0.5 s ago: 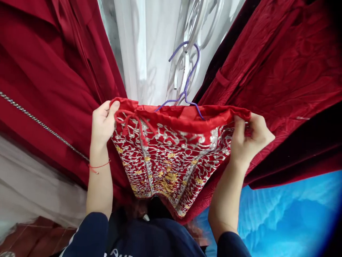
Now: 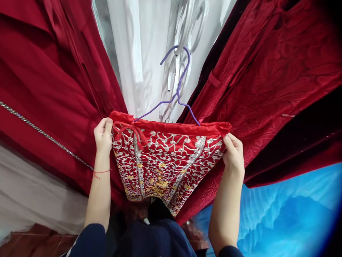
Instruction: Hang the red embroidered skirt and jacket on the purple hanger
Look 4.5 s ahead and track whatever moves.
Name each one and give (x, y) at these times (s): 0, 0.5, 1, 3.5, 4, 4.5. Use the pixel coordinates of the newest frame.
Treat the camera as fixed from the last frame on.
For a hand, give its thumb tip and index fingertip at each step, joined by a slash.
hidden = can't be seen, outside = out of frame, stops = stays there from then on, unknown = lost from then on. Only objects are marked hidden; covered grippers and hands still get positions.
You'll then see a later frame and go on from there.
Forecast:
red embroidered skirt: (163, 157) (164, 157) (168, 158) (163, 166) stops
left hand: (110, 119)/(114, 124) (123, 131)/(119, 126) (122, 141)/(122, 138) unknown
right hand: (222, 135)/(217, 135) (213, 145)/(214, 141) (208, 150)/(210, 149) unknown

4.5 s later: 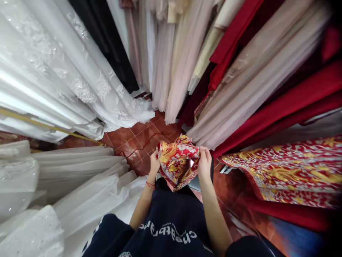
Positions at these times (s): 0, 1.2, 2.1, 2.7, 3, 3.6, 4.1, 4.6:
red and gold embroidered jacket: (178, 161) outside outside outside outside hidden hidden hidden
left hand: (160, 153)/(160, 152) outside/(337, 244) outside unknown
right hand: (201, 149)/(199, 152) outside unknown

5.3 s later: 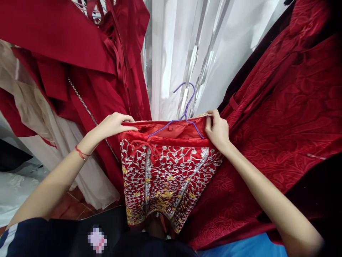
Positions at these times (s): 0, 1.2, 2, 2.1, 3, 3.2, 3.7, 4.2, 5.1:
red and gold embroidered jacket: (168, 128) (150, 134) (149, 156) (147, 153) (146, 157) (143, 156) (147, 156) (151, 155) (152, 142)
left hand: (138, 129)/(134, 127) (124, 144)/(108, 142) (170, 183)/(165, 174) (164, 166)/(160, 160) (149, 143)/(137, 135) (148, 141)/(133, 134) (149, 139)/(133, 137) (152, 137)/(137, 137) (200, 139)/(198, 129)
right hand: (208, 117)/(205, 113) (215, 120)/(221, 131) (220, 107)/(219, 114) (220, 109)/(218, 114) (227, 133)/(225, 130) (230, 135)/(224, 134) (233, 154)/(234, 154) (238, 140)/(238, 142) (231, 163)/(227, 155)

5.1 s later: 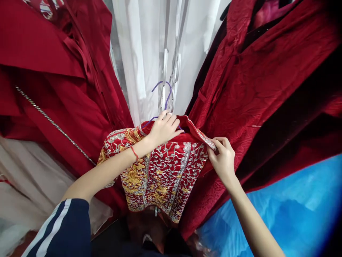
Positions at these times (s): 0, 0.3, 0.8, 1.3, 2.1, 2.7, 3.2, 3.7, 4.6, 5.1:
red embroidered skirt: (167, 173) (167, 173) (167, 173) (167, 173) (167, 173) (167, 173) (167, 173) (167, 173) (174, 178) (175, 177)
red and gold embroidered jacket: (140, 143) (140, 154) (144, 156) (146, 161) (170, 156) (161, 155) (143, 163) (152, 163) (164, 148) (166, 147)
left hand: (183, 130)/(179, 122) (185, 126)/(176, 124) (183, 135)/(174, 131) (187, 136)/(176, 128) (158, 118)/(154, 121) (163, 134)/(150, 124) (159, 134)/(147, 123) (162, 134)/(151, 125) (190, 167)/(197, 155) (175, 151)/(170, 139)
right hand: (209, 145)/(205, 139) (227, 146)/(225, 139) (233, 164)/(229, 157) (248, 156)/(241, 151) (184, 183)/(187, 172) (170, 163)/(170, 157) (179, 178)/(178, 173) (214, 186)/(213, 180) (253, 158)/(253, 158) (253, 154)/(255, 152)

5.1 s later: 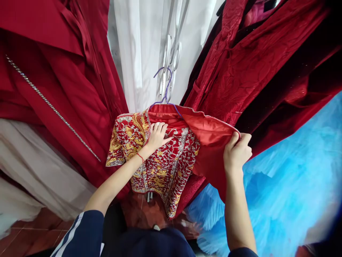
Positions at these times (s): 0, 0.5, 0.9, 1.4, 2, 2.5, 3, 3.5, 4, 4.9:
red embroidered skirt: (168, 163) (169, 163) (173, 164) (173, 166) (171, 168) (163, 169) (161, 172) (160, 173) (161, 169) (160, 173)
red and gold embroidered jacket: (163, 132) (166, 131) (171, 131) (168, 131) (164, 140) (160, 144) (160, 144) (159, 143) (160, 144) (162, 147)
left hand: (171, 136)/(167, 125) (168, 135)/(165, 128) (173, 138)/(173, 128) (183, 135)/(193, 125) (174, 142)/(178, 131) (163, 141)/(158, 127) (169, 132)/(167, 127) (173, 140)/(175, 129) (166, 128)/(166, 119) (144, 121)/(139, 113)
right hand: (236, 134)/(237, 134) (237, 147)/(239, 146) (252, 151)/(254, 154) (250, 142)/(248, 136) (224, 163)/(224, 173) (182, 172)/(182, 164) (169, 165)/(174, 167) (170, 171)/(170, 175) (169, 164)/(170, 164) (189, 131)/(193, 119)

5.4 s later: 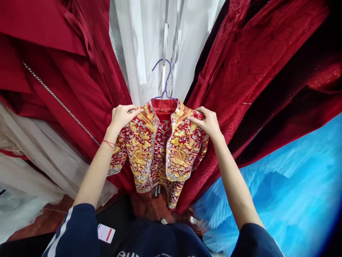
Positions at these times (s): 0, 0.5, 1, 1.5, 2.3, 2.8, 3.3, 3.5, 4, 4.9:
red and gold embroidered jacket: (161, 141) (160, 140) (160, 143) (165, 141) (165, 142) (160, 141) (159, 142) (162, 142) (163, 141) (167, 146)
left hand: (141, 109)/(135, 112) (120, 113)/(119, 117) (120, 126)/(120, 123) (121, 128)/(122, 127) (117, 125)/(119, 126) (108, 120)/(111, 122) (112, 123)/(113, 124) (128, 123)/(125, 112) (156, 144)/(150, 136) (171, 195)/(171, 186)
right hand: (190, 117)/(196, 114) (202, 125)/(209, 127) (206, 136)/(209, 134) (164, 157)/(168, 153) (133, 161)/(132, 162) (143, 162)/(149, 168) (152, 159)/(158, 166) (150, 161)/(156, 166) (207, 159)/(214, 156) (205, 167)/(197, 161)

